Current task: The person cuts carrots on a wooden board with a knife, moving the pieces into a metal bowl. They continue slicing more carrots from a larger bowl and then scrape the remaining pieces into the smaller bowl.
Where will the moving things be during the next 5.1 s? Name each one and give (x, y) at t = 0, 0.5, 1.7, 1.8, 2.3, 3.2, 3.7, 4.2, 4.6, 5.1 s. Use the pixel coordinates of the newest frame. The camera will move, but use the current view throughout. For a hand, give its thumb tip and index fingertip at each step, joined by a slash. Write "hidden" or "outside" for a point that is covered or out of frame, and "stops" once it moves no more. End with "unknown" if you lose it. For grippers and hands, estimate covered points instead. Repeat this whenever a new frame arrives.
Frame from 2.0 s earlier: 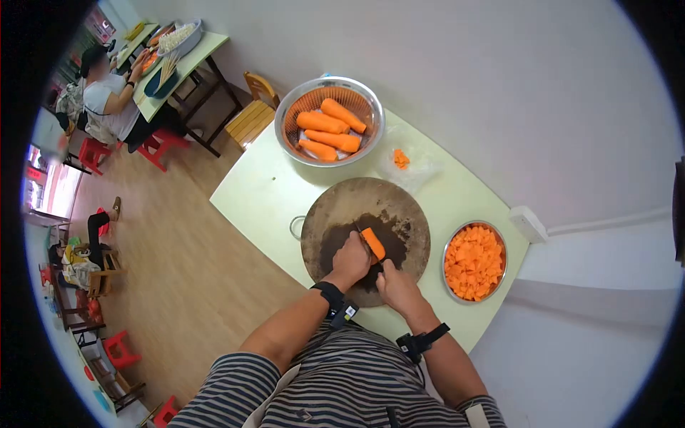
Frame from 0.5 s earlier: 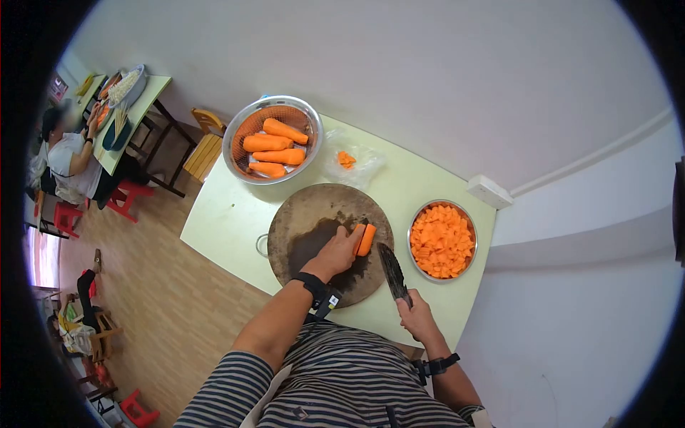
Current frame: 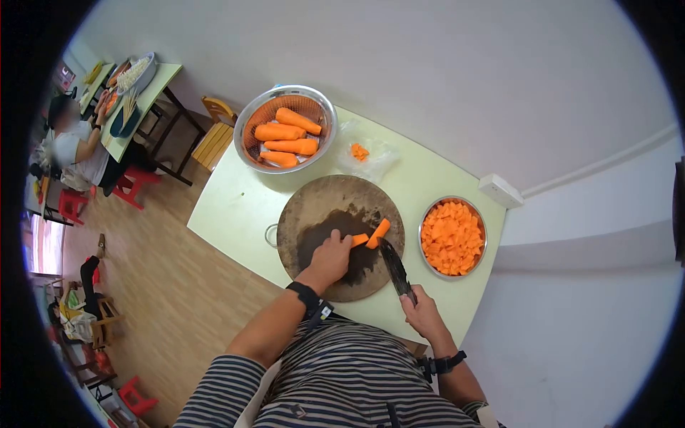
dark cleaver knife: (394, 267) (362, 267) (350, 256) (351, 256) (350, 255) (348, 259) (342, 250) (346, 259) (346, 262) (347, 244)
split carrot piece: (359, 240) (331, 261) (336, 245) (336, 245) (335, 246) (328, 249) (330, 252) (326, 252) (328, 251) (331, 249)
left hand: (344, 257)/(347, 243) (325, 276)/(322, 261) (334, 261)/(334, 253) (334, 261)/(333, 253) stops
right hand: (402, 298)/(406, 295) (375, 293)/(379, 283) (368, 288)/(371, 274) (370, 287)/(372, 275) (372, 288)/(373, 276) (370, 290)/(372, 279) (361, 278)/(366, 273) (367, 291)/(371, 281) (366, 290)/(372, 285) (364, 275)/(367, 265)

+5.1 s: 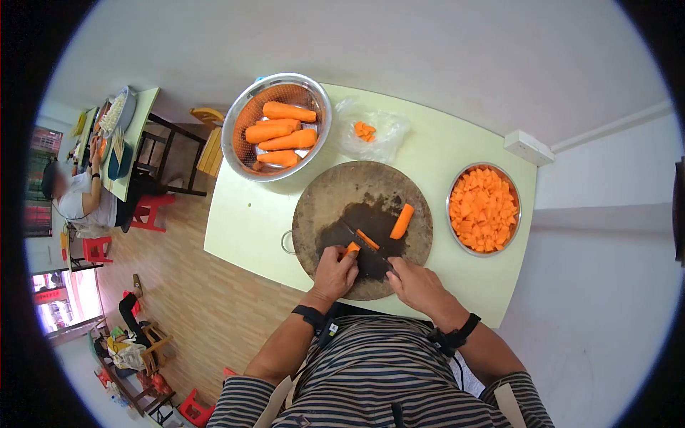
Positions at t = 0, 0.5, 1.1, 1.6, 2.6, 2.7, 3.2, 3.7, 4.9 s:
dark cleaver knife: (367, 244) (369, 267) (357, 241) (364, 264) (361, 265) (362, 265) (351, 248) (360, 264) (358, 264)
right hand: (391, 276)/(393, 263) (396, 294)/(400, 284) (383, 274)/(387, 263) (392, 294)/(398, 286) (390, 294)/(394, 284) (390, 294)/(395, 284) (372, 274)/(380, 267) (387, 294)/(393, 283) (379, 291)/(387, 283)

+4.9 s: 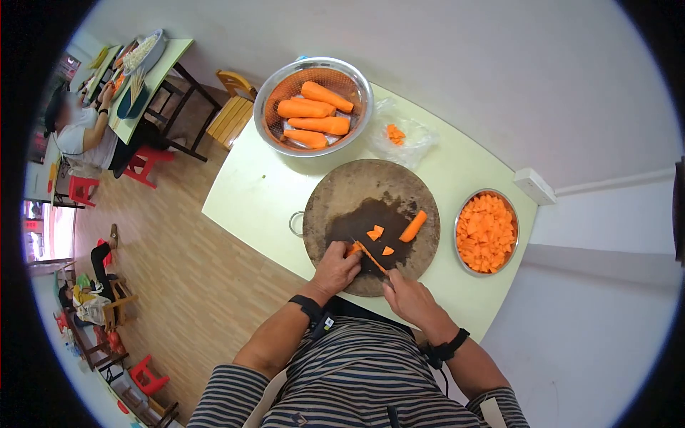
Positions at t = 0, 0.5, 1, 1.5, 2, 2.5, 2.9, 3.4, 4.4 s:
dark cleaver knife: (369, 257) (370, 246) (366, 255) (365, 242) (366, 257) (366, 263) (356, 247) (362, 254) (362, 258)
right hand: (386, 287)/(393, 281) (385, 280)/(390, 267) (381, 285)/(390, 280) (381, 277)/(386, 264) (383, 291)/(390, 281) (383, 296)/(392, 291) (370, 277)/(379, 273) (379, 288)/(386, 276) (379, 291)/(386, 280)

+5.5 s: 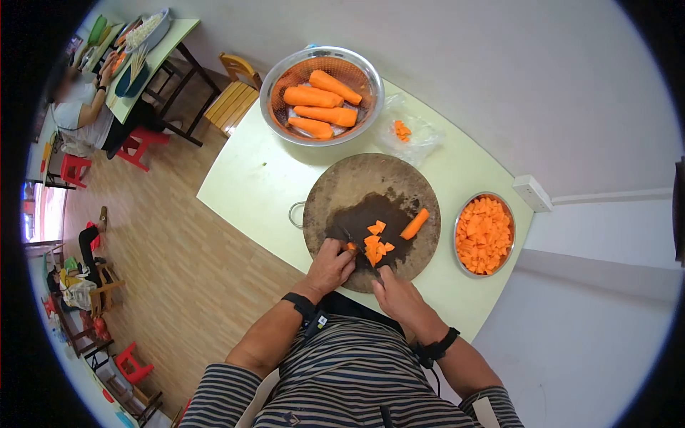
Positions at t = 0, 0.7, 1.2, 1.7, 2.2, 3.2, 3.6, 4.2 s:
dark cleaver knife: (362, 253) (363, 247) (359, 250) (358, 235) (358, 250) (345, 238) (353, 244) (354, 251)
right hand: (374, 283)/(383, 278) (375, 280)/(384, 272) (370, 281)/(379, 276) (373, 272)/(380, 263) (374, 283)/(383, 279) (362, 270)/(370, 267) (370, 279)/(379, 273) (371, 282)/(379, 275)

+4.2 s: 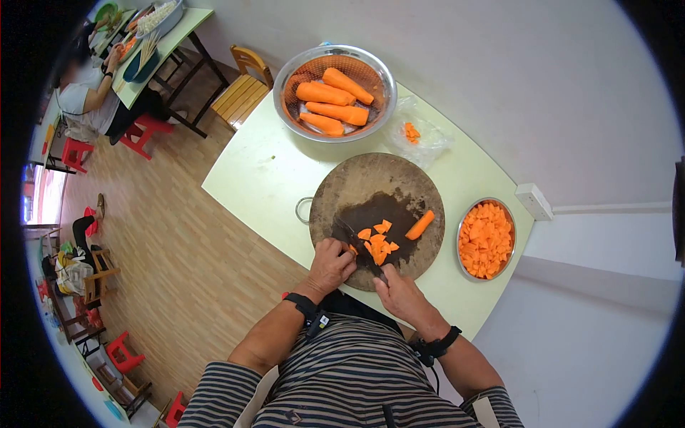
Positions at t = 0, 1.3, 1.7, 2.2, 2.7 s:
dark cleaver knife: (361, 248) (357, 234) (364, 231) (367, 231) (388, 231)
left hand: (352, 262)/(352, 257) (348, 250)/(348, 240) (353, 247)/(352, 241) (360, 244)/(358, 243) (345, 239)/(344, 234)
right hand: (376, 280)/(384, 273) (369, 266)/(375, 262) (375, 264)/(377, 264) (380, 267)/(381, 257) (394, 271)/(396, 262)

